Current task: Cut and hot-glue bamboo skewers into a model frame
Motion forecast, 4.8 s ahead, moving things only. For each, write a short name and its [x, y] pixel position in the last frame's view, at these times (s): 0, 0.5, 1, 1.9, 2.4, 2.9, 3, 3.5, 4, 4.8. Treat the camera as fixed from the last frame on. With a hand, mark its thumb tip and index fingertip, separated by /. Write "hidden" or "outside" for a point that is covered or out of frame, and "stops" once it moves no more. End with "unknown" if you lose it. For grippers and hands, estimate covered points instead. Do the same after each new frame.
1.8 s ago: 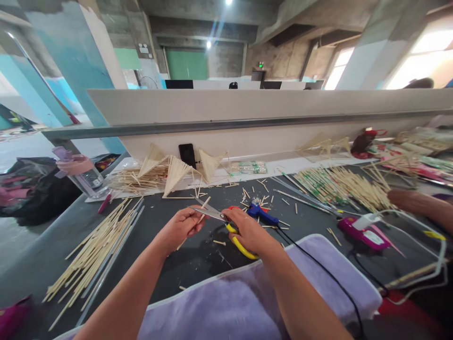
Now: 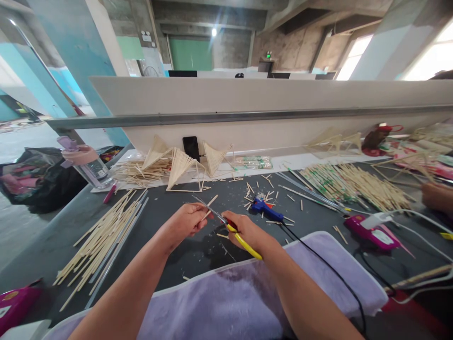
bundle of short bamboo skewers: [201, 219] [200, 215] [199, 226] [198, 242] stops
left hand: [210, 212]/[212, 219] [209, 208]/[209, 218] [205, 210]/[203, 221] unknown
right hand: [236, 234]/[222, 228] [230, 234]/[220, 228] [227, 237]/[220, 226] [231, 231]/[230, 226] [233, 230]/[227, 219] [234, 233]/[222, 221] [233, 234]/[222, 223] stops

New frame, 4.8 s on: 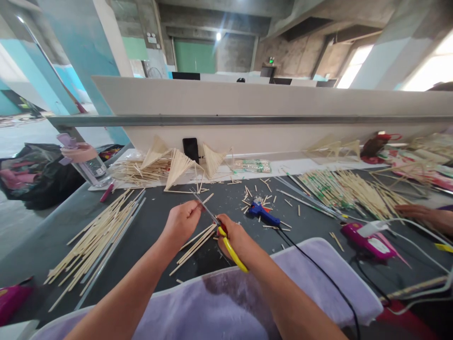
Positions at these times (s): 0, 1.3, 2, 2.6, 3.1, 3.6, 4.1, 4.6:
red and yellow handled scissors: [219, 228] [218, 226] [229, 217] [222, 209] [219, 205] stops
bundle of short bamboo skewers: [193, 247] [193, 247] [193, 247] [193, 247] [193, 247] [193, 247] [191, 246] [206, 233]
single bamboo skewer: [197, 210] [195, 208] [163, 181] [191, 200] hidden hidden hidden hidden
left hand: [201, 208]/[197, 221] [198, 211]/[197, 215] [167, 187]/[169, 189] [199, 202]/[198, 206] [197, 204]/[196, 209] [195, 206]/[196, 210] [202, 230]/[195, 226] [203, 242]/[205, 239]
right hand: [224, 238]/[215, 228] [221, 239]/[216, 224] [229, 226]/[230, 216] [220, 209]/[226, 197] [207, 203]/[202, 201] [205, 205]/[206, 207] [213, 215]/[212, 203] [217, 214]/[212, 201]

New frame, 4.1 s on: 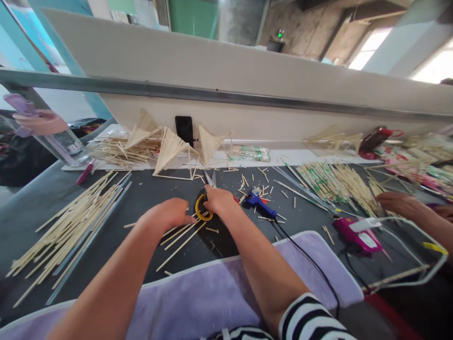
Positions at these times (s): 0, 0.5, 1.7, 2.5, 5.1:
bundle of short bamboo skewers: [181, 237] [197, 224] [173, 187] [181, 199] [212, 212]
left hand: [194, 220]/[186, 216] [195, 233]/[196, 229] [177, 170]/[177, 170] [190, 193]/[194, 187] unknown
right hand: [207, 204]/[206, 191] [211, 203]/[206, 189] [181, 193]/[175, 198] [175, 207]/[174, 208] [206, 202]/[199, 204]

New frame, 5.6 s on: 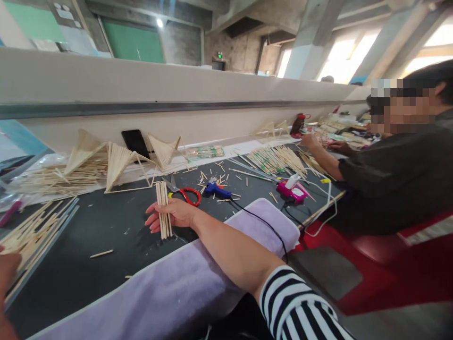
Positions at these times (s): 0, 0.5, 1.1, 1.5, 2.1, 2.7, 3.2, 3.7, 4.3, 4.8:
bundle of short bamboo skewers: [163, 210] [161, 213] [163, 212] [163, 207] [170, 199] [169, 198] [172, 199] [165, 204] stops
single bamboo skewer: hidden hidden [217, 188] [205, 192] [155, 188] hidden hidden hidden hidden hidden
right hand: [154, 208]/[148, 213] [157, 204]/[150, 205] [156, 204]/[152, 203] [158, 205]/[153, 203] [165, 191]/[159, 190] [167, 193]/[164, 193] [169, 193]/[166, 193] [160, 201]/[157, 202] [158, 203]/[155, 204] [156, 202]/[155, 205]

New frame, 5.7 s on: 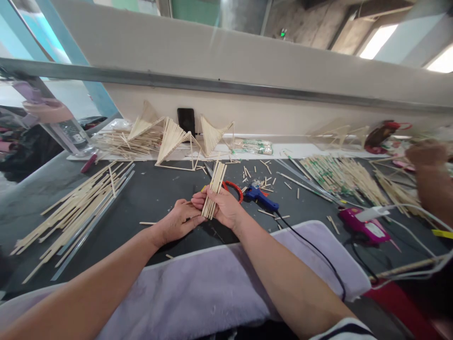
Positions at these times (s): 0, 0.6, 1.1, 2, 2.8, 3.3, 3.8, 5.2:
bundle of short bamboo skewers: [214, 190] [214, 191] [214, 191] [208, 193] [218, 195] [218, 195] [218, 191] [213, 200]
left hand: [204, 219]/[204, 225] [203, 214]/[202, 225] [201, 214]/[201, 225] [210, 218]/[208, 231] [214, 234]/[216, 229] [213, 227]/[208, 233] [211, 224]/[211, 226] [214, 224]/[216, 232]
right hand: [207, 189]/[205, 191] [207, 190]/[205, 191] [206, 191]/[205, 191] [201, 195]/[198, 199] [217, 183]/[217, 184] [217, 183]/[216, 184] [218, 184]/[214, 186] [209, 190]/[207, 191]

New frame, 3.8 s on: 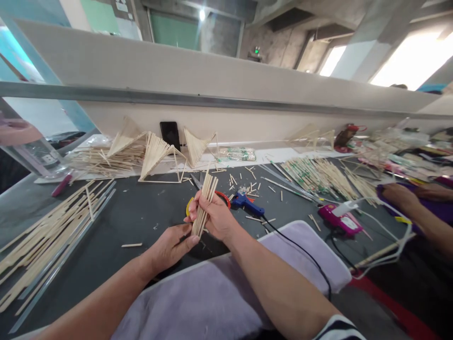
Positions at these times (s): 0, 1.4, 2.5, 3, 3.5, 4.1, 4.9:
bundle of short bamboo skewers: [204, 205] [199, 214] stops
left hand: [198, 239]/[199, 241] [201, 240]/[204, 247] [205, 249]/[205, 248] [205, 250]/[205, 250] [202, 250]/[203, 248] [202, 251]/[205, 248] [200, 254]/[204, 249]
right hand: [202, 198]/[198, 200] [194, 204]/[192, 206] [198, 201]/[196, 204] stops

